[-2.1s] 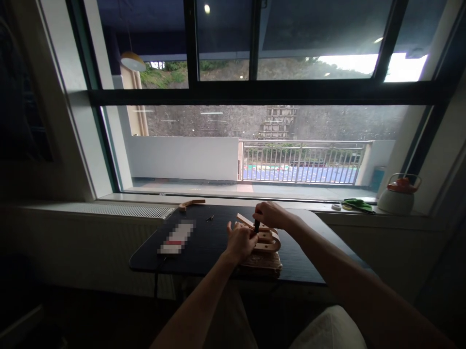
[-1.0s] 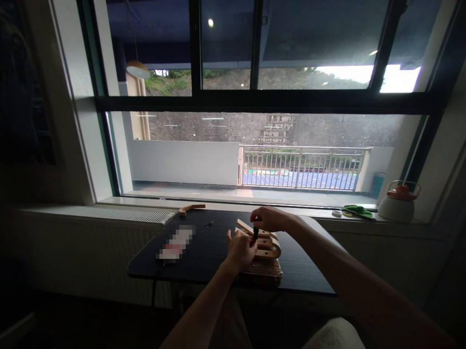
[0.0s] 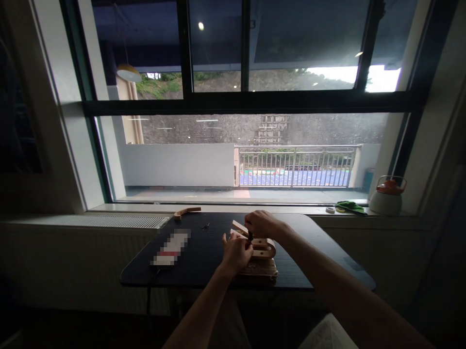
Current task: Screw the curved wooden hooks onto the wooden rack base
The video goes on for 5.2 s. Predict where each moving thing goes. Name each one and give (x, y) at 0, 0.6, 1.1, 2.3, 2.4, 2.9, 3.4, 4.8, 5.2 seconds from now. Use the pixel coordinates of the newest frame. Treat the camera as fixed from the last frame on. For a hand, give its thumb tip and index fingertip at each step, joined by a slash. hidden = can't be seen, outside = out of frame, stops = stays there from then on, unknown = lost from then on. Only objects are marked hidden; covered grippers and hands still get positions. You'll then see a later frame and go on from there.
left hand: (252, 245)/(253, 250) (252, 244)/(253, 249) (252, 245)/(252, 249) (251, 243)/(252, 249) (251, 244)/(252, 249) (251, 244)/(252, 249) (252, 238)/(252, 240) (254, 243)/(252, 248) (252, 243)/(252, 247)

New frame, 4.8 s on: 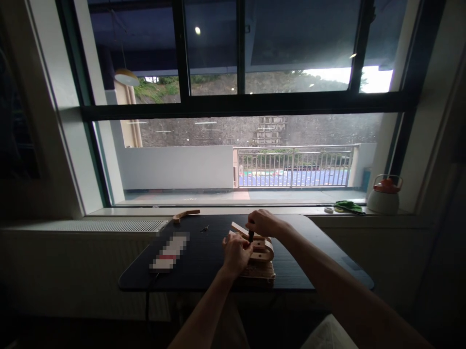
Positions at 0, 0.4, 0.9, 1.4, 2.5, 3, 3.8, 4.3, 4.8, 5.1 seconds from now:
black-handled screwdriver: (251, 236) (249, 235) (246, 236) (248, 236) (248, 234) (249, 236) (248, 241) (272, 222) hidden hidden
left hand: (252, 245)/(251, 250) (250, 244)/(250, 249) (249, 245)/(250, 249) (250, 247)/(250, 251) (251, 248)/(251, 253) (249, 257)/(250, 257) (249, 257)/(250, 256) (241, 254)/(243, 238) (243, 262)/(239, 259) (240, 260)/(234, 243)
right hand: (247, 225)/(251, 227) (246, 227)/(247, 227) (242, 227)/(245, 227) (244, 227)/(248, 227) (249, 226)/(245, 225) (246, 227)/(249, 230) (241, 229)/(245, 229) (273, 213)/(276, 219) (275, 264)/(273, 264) (268, 270)/(268, 260)

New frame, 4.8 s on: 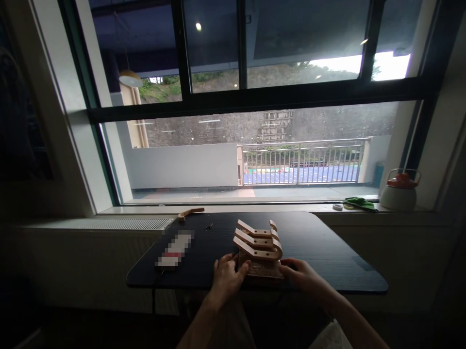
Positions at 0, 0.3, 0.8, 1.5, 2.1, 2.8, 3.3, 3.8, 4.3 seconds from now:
small dark screw: (209, 227) (209, 227) (209, 227) (209, 227) hidden hidden (233, 212) hidden hidden
left hand: (248, 260)/(244, 257) (244, 258)/(238, 242) (242, 263)/(235, 245) (240, 251)/(239, 247) (206, 223)/(206, 222) (210, 224)/(207, 221) (232, 214)/(234, 210) (263, 240)/(266, 243) (262, 246)/(265, 254)
right hand: (280, 263)/(279, 262) (273, 269)/(273, 259) (281, 266)/(279, 254) (275, 254)/(275, 247) (291, 255)/(289, 253) (292, 255)/(290, 258) stops

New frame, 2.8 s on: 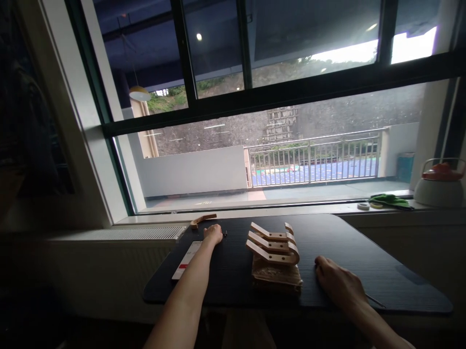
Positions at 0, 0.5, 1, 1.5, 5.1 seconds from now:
left hand: (224, 231)/(220, 228) (248, 221)/(250, 216) (285, 249)/(289, 253) (285, 257)/(289, 265) (282, 240)/(288, 241)
right hand: (320, 266)/(317, 268) (322, 266)/(320, 268) (323, 267)/(322, 269) (324, 266)/(321, 268) (295, 246)/(293, 246)

